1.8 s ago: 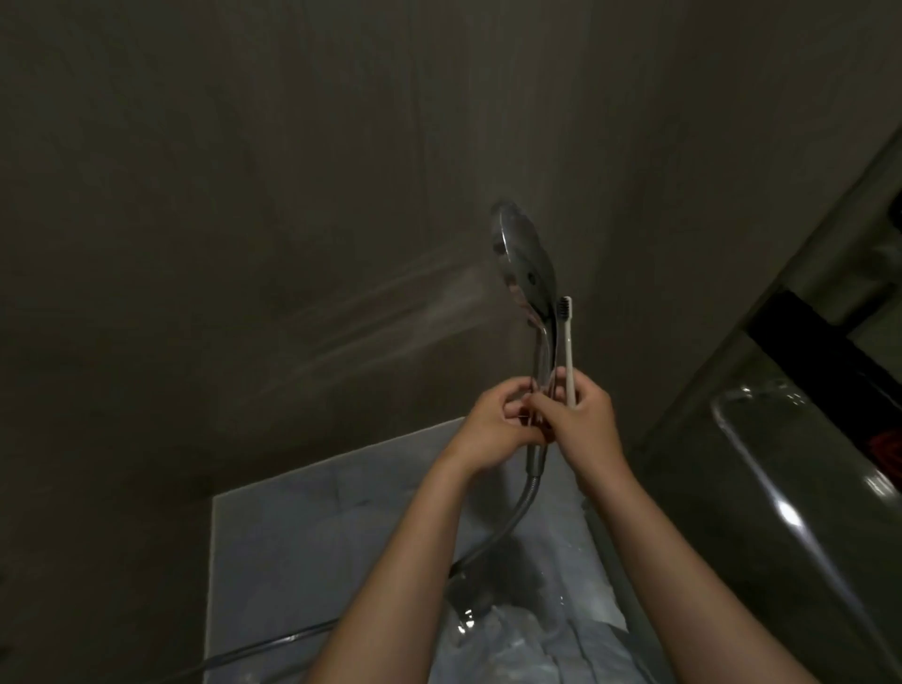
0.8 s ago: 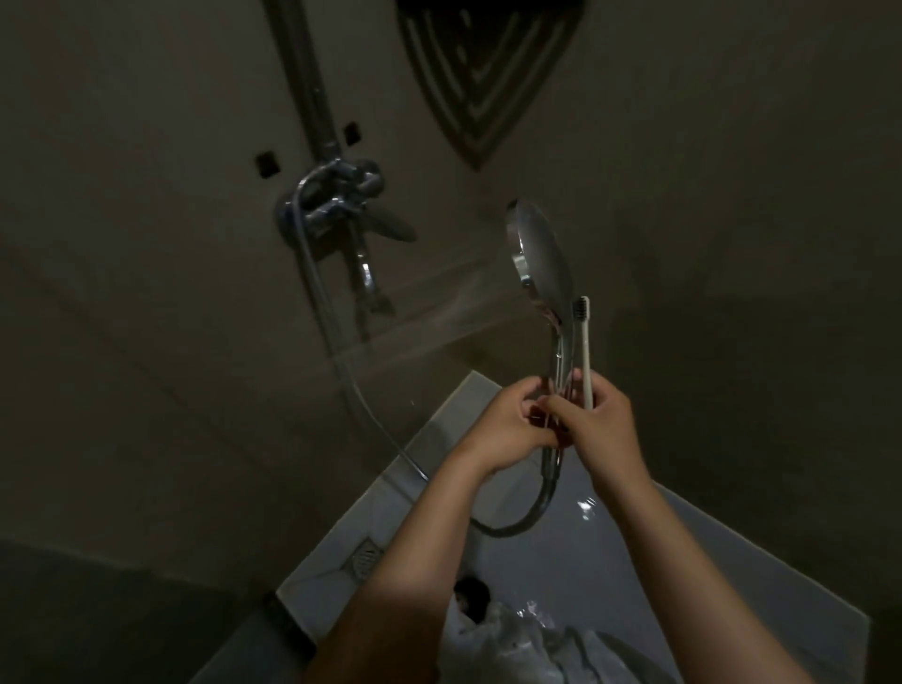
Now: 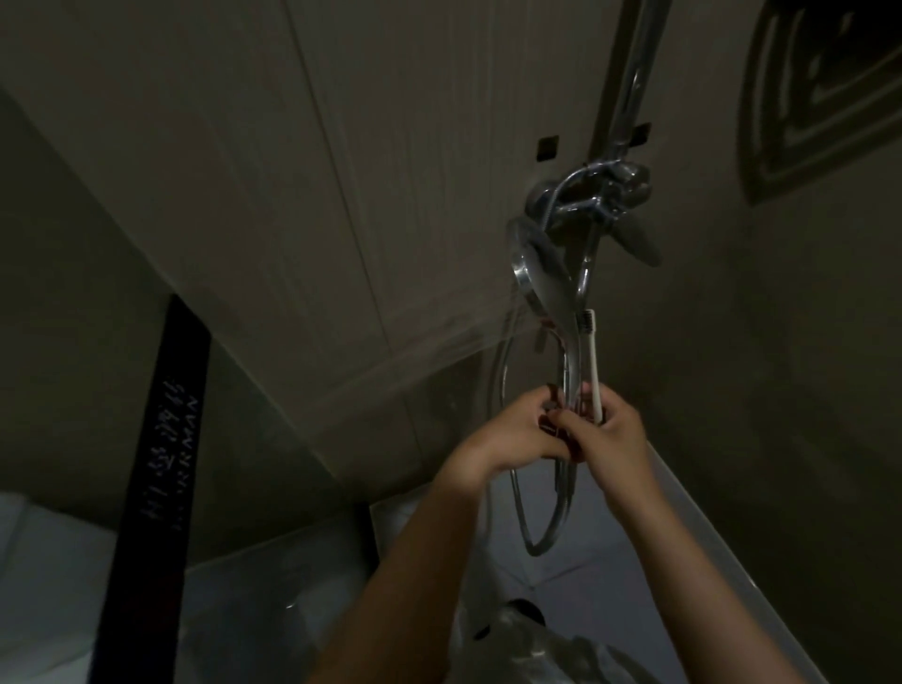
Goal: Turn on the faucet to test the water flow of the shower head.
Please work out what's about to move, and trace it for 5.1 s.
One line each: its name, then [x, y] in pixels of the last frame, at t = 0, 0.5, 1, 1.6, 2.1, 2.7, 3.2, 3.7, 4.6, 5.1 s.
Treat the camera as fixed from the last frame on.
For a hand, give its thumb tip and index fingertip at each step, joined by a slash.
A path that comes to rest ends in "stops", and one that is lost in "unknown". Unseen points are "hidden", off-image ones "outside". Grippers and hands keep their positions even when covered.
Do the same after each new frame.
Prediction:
chrome handheld shower head: [557, 310] [632, 303] [773, 307] outside [859, 271] [824, 249] [790, 243] [789, 239] [787, 234] [780, 221]
white toothbrush with dark bristles: [593, 372] [661, 369] [793, 383] outside [859, 334] [825, 307] [806, 297] [804, 293] [806, 284] [799, 271]
left hand: [571, 456]/[585, 411] [622, 452]/[642, 404] [732, 462]/[758, 420] [690, 306]/[689, 298] [655, 253]/[662, 258] [651, 255]/[663, 259] [647, 254]/[659, 258] [648, 254]/[657, 261] [659, 269]/[640, 277] [725, 326]/[756, 299]
right hand: [551, 412]/[552, 398] [607, 403]/[613, 393] [718, 409]/[727, 400] [809, 386]/[822, 391] [778, 347]/[794, 353] [755, 324]/[770, 326] [744, 314]/[752, 319] [743, 311]/[749, 315] [746, 306]/[756, 304] [738, 295]/[741, 283]

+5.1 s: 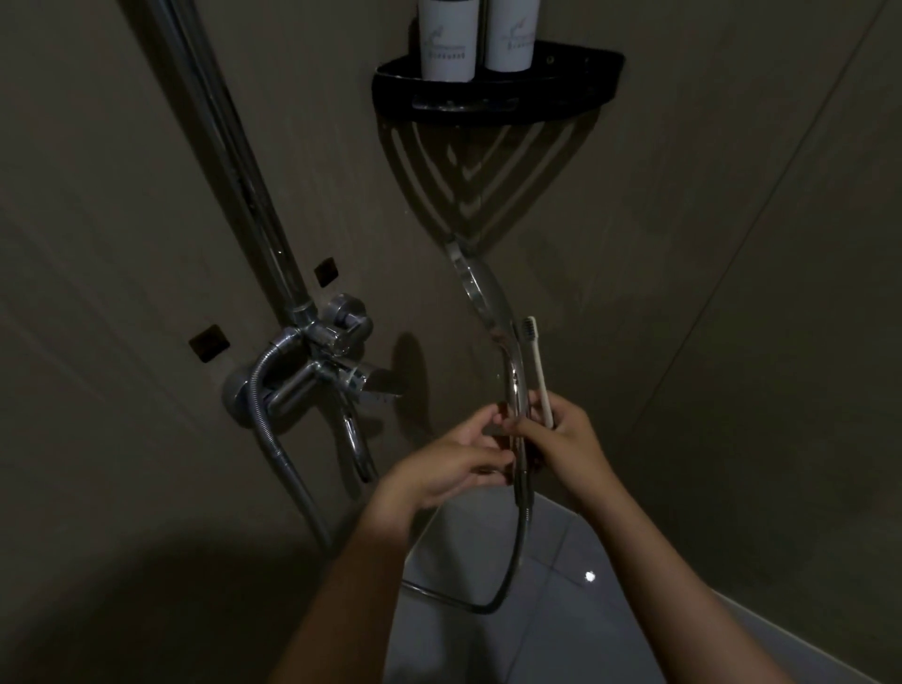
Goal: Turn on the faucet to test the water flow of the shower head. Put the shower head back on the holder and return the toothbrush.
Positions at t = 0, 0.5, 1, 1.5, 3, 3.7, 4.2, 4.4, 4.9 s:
chrome handheld shower head: [500, 330] [530, 296] [605, 69] outside hidden hidden hidden hidden hidden
white toothbrush with dark bristles: [541, 378] [576, 352] [672, 156] outside hidden hidden hidden hidden hidden
left hand: [512, 456]/[522, 410] [562, 426]/[560, 399] [642, 263]/[634, 236] outside unknown
right hand: [506, 423]/[502, 409] [544, 391]/[541, 380] [633, 213]/[626, 187] outside unknown

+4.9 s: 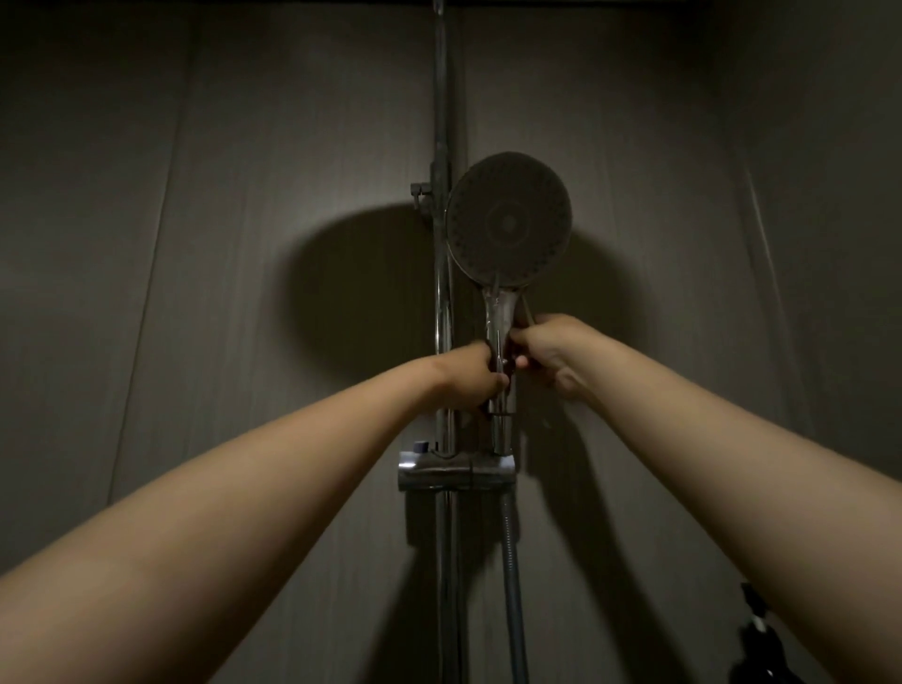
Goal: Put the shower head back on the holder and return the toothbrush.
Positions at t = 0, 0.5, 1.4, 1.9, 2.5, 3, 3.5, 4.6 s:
chrome handheld shower head: [502, 278] [498, 307] [502, 315] [500, 319] [500, 319] hidden hidden hidden
white toothbrush with dark bristles: [530, 317] [529, 347] [561, 359] [682, 503] outside outside outside outside
left hand: [508, 377]/[509, 373] [506, 404]/[514, 406] [511, 383]/[521, 393] [674, 514]/[695, 530] outside outside outside outside
right hand: [509, 334]/[504, 337] [509, 358]/[500, 360] [552, 367]/[533, 393] [678, 509]/[690, 556] outside outside outside outside

